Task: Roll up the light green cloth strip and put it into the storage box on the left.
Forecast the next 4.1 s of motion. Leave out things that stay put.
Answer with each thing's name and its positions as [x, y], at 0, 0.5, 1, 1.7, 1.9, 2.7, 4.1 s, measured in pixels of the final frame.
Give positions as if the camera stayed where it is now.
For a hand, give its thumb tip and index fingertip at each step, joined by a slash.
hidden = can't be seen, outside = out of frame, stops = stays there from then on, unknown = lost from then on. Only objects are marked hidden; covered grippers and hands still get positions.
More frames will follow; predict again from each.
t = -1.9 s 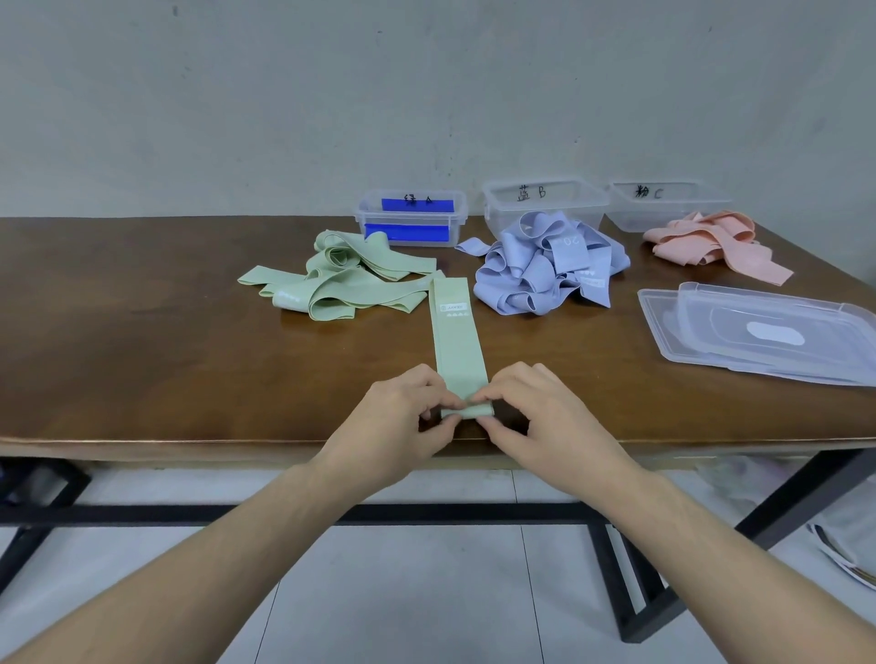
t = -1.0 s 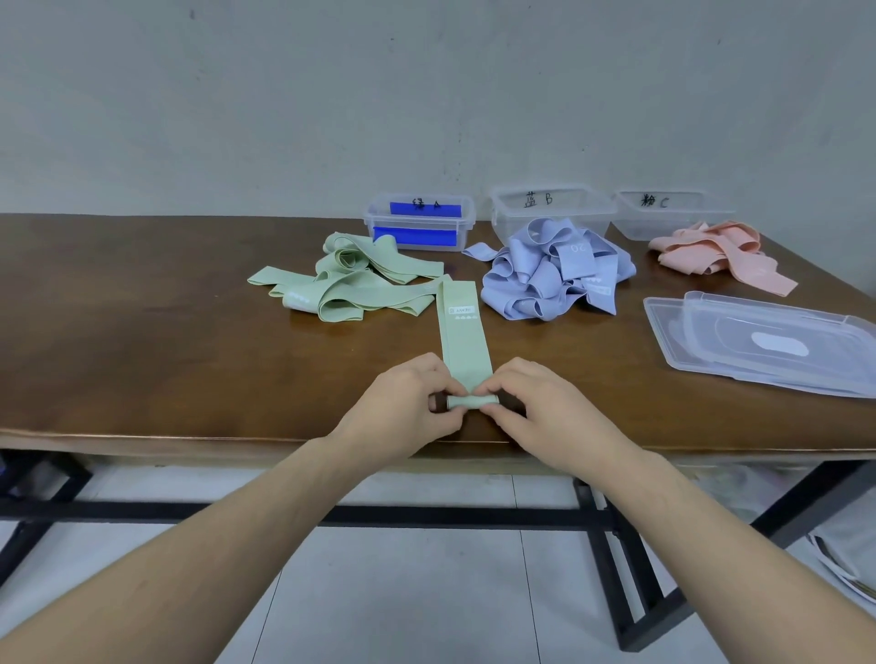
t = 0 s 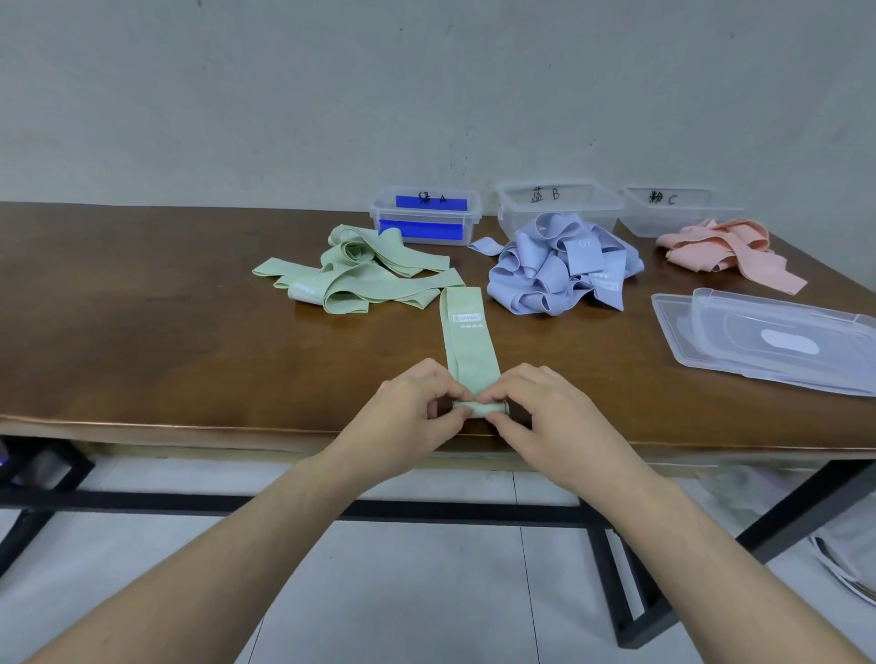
light green cloth strip: [472, 356] [470, 351] [470, 348] [474, 366] [475, 364] [472, 356] [470, 377]
left hand: [470, 410]/[478, 403] [465, 402]/[474, 388] [464, 400]/[474, 383] [465, 418]/[476, 406] [466, 420]/[475, 395] [459, 399]/[471, 379] [464, 428]/[471, 403]
right hand: [488, 416]/[478, 401] [487, 408]/[475, 384] [488, 403]/[472, 380] [489, 426]/[475, 400] [488, 417]/[472, 394] [486, 393]/[475, 367] [484, 419]/[465, 395]

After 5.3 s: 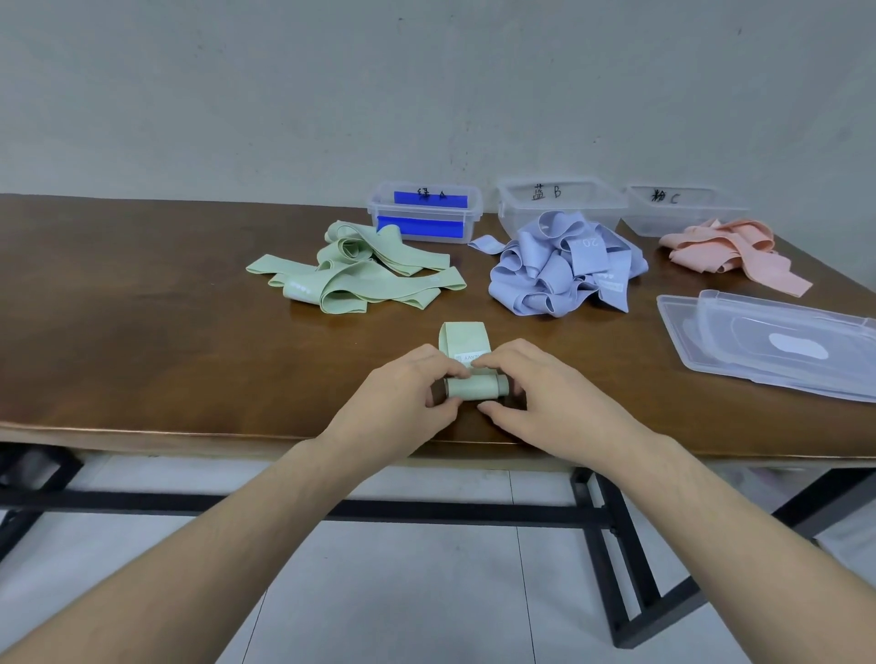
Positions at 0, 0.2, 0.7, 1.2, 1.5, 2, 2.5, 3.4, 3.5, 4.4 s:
light green cloth strip: [471, 372] [470, 371] [477, 391] [478, 386] [476, 381] [478, 382] [481, 386] [476, 359] [478, 349] [520, 251]
left hand: [458, 395]/[473, 373] [460, 397]/[470, 367] [463, 410]/[473, 388] [465, 409]/[470, 388] [461, 390]/[469, 372] [461, 395]/[474, 370] [468, 392]/[473, 369] [455, 363]/[471, 340] [455, 355]/[476, 325] [524, 251]/[512, 217]
right hand: [482, 404]/[469, 366] [483, 399]/[472, 376] [486, 411]/[469, 383] [489, 400]/[473, 376] [481, 401]/[473, 370] [485, 389]/[472, 369] [482, 398]/[482, 376] [485, 373]/[478, 354] [481, 369]/[486, 347] [510, 276]/[498, 224]

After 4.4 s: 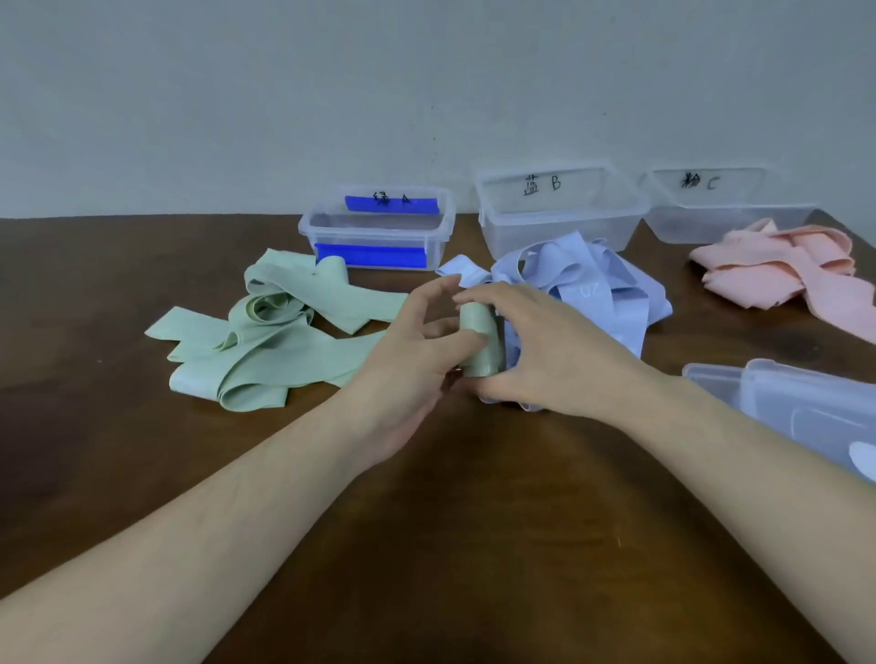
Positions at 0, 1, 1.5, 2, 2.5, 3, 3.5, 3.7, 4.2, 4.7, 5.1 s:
light green cloth strip: [480, 340] [363, 213] [341, 193] [355, 227] stops
light green cloth strip: [326, 293] [326, 293] [326, 293] [326, 293] [326, 293] [326, 293] [326, 293] [326, 293] [348, 279] [437, 347] [408, 451]
left hand: [485, 341]/[470, 281] [350, 220]/[353, 194] [314, 196]/[313, 153] [316, 208]/[317, 197] [316, 208]/[316, 197] [308, 201]/[307, 190] [276, 209]/[278, 199] [276, 230]/[270, 225] [276, 243]/[281, 229] [391, 380]/[402, 354] [334, 333]/[345, 331]
right hand: [465, 379]/[450, 295] [372, 226]/[372, 194] [340, 202]/[333, 188] [350, 234]/[349, 224] [338, 226]/[345, 215] [335, 222]/[342, 203] [287, 213]/[330, 234] [272, 294]/[277, 257] [334, 236]/[331, 258] [440, 331]/[453, 328] [423, 450]/[428, 463]

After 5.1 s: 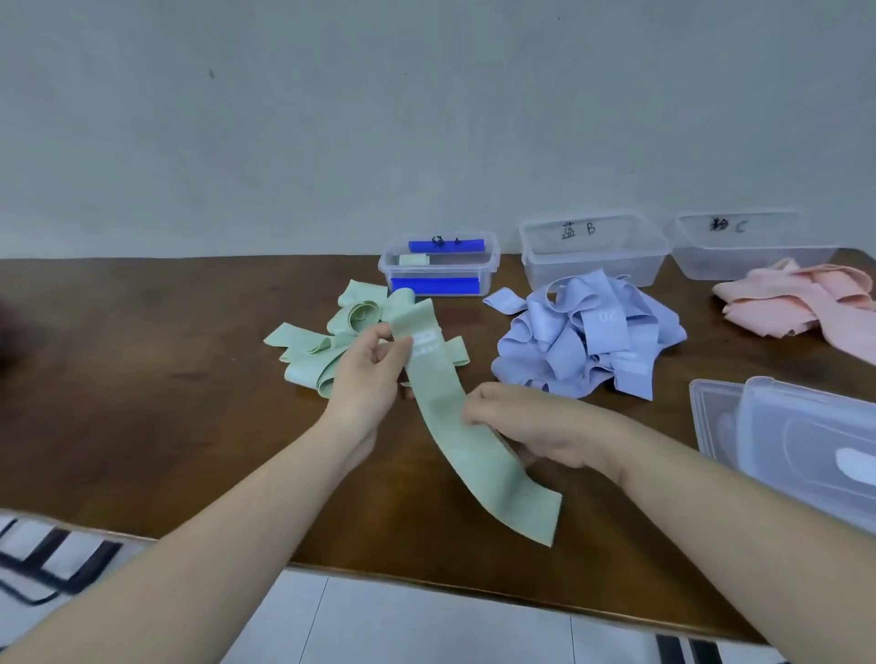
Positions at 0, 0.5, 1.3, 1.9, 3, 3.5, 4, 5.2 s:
light green cloth strip: [454, 427] [463, 438] [459, 459] [462, 463] [458, 473] [458, 467] [459, 459] [456, 468]
left hand: [406, 332]/[413, 331] [442, 338]/[441, 332] [455, 559]/[460, 518] [447, 566]/[458, 554] [450, 582]/[461, 571] [452, 570]/[456, 555] [448, 551]/[460, 543] [448, 568]/[459, 552]
right hand: [465, 419]/[469, 429] [464, 441]/[485, 456] [471, 570]/[463, 521] [487, 564]/[481, 554] [477, 584]/[462, 569] [473, 575]/[467, 564] [479, 552]/[467, 543] [471, 555]/[460, 554]

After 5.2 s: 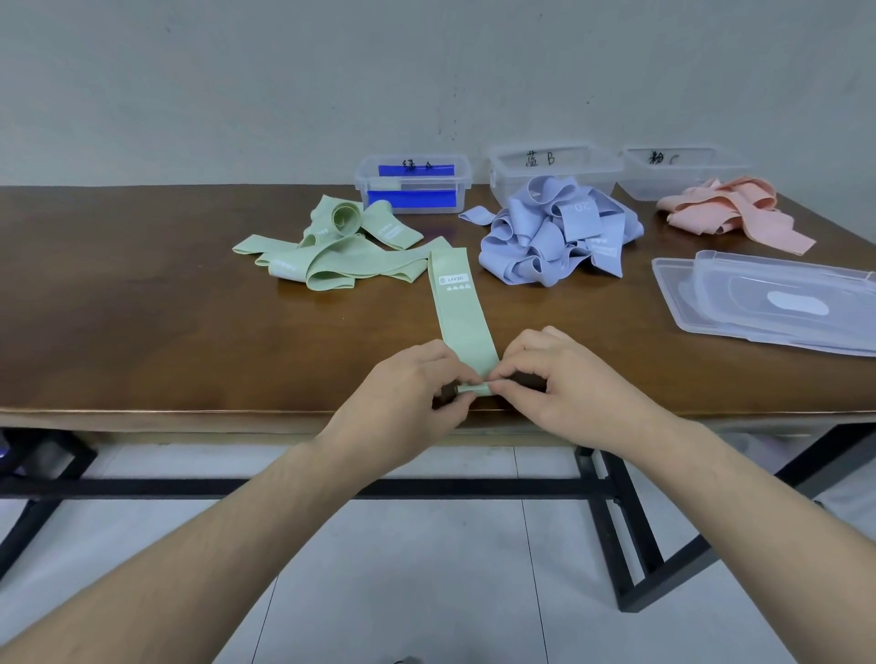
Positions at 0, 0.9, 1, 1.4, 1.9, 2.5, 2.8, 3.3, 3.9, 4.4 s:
light green cloth strip: [464, 324] [461, 315] [460, 314] [475, 335] [473, 333] [471, 328] [471, 324] [471, 321] [476, 351] [475, 350]
left hand: [471, 396]/[479, 382] [465, 374]/[473, 356] [466, 372]/[474, 354] [467, 398]/[473, 384] [466, 395]/[474, 377] [460, 376]/[468, 367] [459, 371]/[472, 357] [464, 374]/[470, 348] [467, 399]/[475, 377] [469, 391]/[477, 369]
right hand: [491, 384]/[480, 385] [494, 377]/[477, 358] [494, 375]/[478, 357] [492, 395]/[478, 382] [488, 395]/[475, 370] [489, 380]/[478, 359] [488, 376]/[478, 360] [489, 373]/[476, 348] [493, 395]/[476, 375] [492, 396]/[478, 372]

